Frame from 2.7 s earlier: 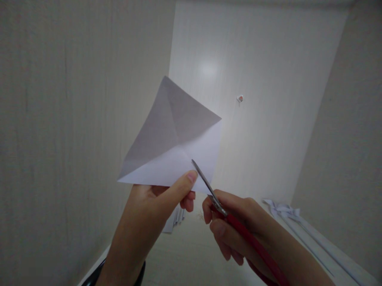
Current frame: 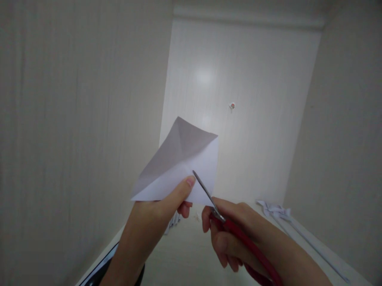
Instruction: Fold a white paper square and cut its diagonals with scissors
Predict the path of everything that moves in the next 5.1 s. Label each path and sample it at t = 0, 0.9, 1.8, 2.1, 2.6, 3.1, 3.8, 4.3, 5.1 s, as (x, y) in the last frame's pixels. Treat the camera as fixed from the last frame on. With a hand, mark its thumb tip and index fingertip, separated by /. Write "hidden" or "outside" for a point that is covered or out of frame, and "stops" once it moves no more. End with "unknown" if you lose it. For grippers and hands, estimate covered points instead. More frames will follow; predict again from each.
red-handled scissors: (228, 224) (229, 225) (233, 225) (234, 226) (233, 227) (236, 232) (237, 231) (235, 231) (229, 228)
left hand: (189, 177)/(177, 210) (192, 175)/(182, 209) (192, 176)/(180, 209) (192, 177)/(178, 210) (193, 177)/(179, 210) (192, 176)/(182, 206) (192, 177)/(180, 210) (191, 177)/(180, 214) (188, 169)/(182, 201)
right hand: (196, 235)/(203, 236) (201, 218)/(209, 246) (198, 225)/(215, 243) (203, 225)/(214, 246) (200, 223)/(214, 245) (202, 229)/(217, 247) (201, 231)/(218, 246) (202, 233)/(214, 242) (221, 198)/(202, 235)

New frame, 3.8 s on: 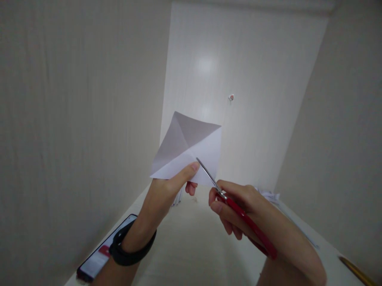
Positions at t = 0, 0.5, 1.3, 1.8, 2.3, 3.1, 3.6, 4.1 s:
white paper square: (189, 148) (185, 148) (188, 147) (188, 149) (186, 153) (184, 155) (197, 152) hidden
red-handled scissors: (230, 203) (229, 203) (224, 201) (224, 202) (224, 200) (223, 203) (236, 274) hidden
left hand: (196, 162)/(186, 188) (195, 163)/(186, 191) (192, 156)/(187, 181) (190, 160)/(183, 188) (190, 164)/(185, 195) (189, 166)/(188, 187) (198, 170)/(179, 206) unknown
right hand: (203, 202)/(215, 214) (203, 204)/(213, 211) (219, 179)/(203, 206) (214, 193)/(202, 209) (204, 211)/(206, 195) (201, 208)/(208, 198) (197, 273)/(205, 264) unknown

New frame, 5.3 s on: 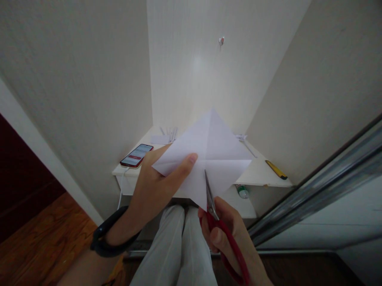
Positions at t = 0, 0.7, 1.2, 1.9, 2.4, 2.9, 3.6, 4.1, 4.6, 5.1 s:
white paper square: (205, 157) (195, 149) (197, 153) (196, 153) (196, 152) (196, 152) (195, 153) (197, 154) (191, 149) (196, 156)
red-handled scissors: (216, 222) (209, 221) (204, 212) (208, 214) (209, 214) (209, 213) (209, 214) (209, 216) (206, 217) (206, 212)
left hand: (194, 155)/(179, 173) (183, 147)/(174, 164) (185, 152)/(173, 171) (187, 153)/(174, 171) (188, 152)/(176, 172) (187, 153)/(176, 171) (186, 153)/(178, 169) (187, 157)/(177, 175) (183, 156)/(181, 161) (184, 160)/(180, 166)
right hand: (212, 234)/(200, 219) (192, 220)/(190, 220) (189, 206)/(188, 214) (191, 202)/(193, 219) (188, 203)/(193, 216) (190, 201)/(191, 214) (189, 202)/(193, 216) (189, 209)/(192, 216) (188, 214)/(190, 215) (189, 205)/(188, 212)

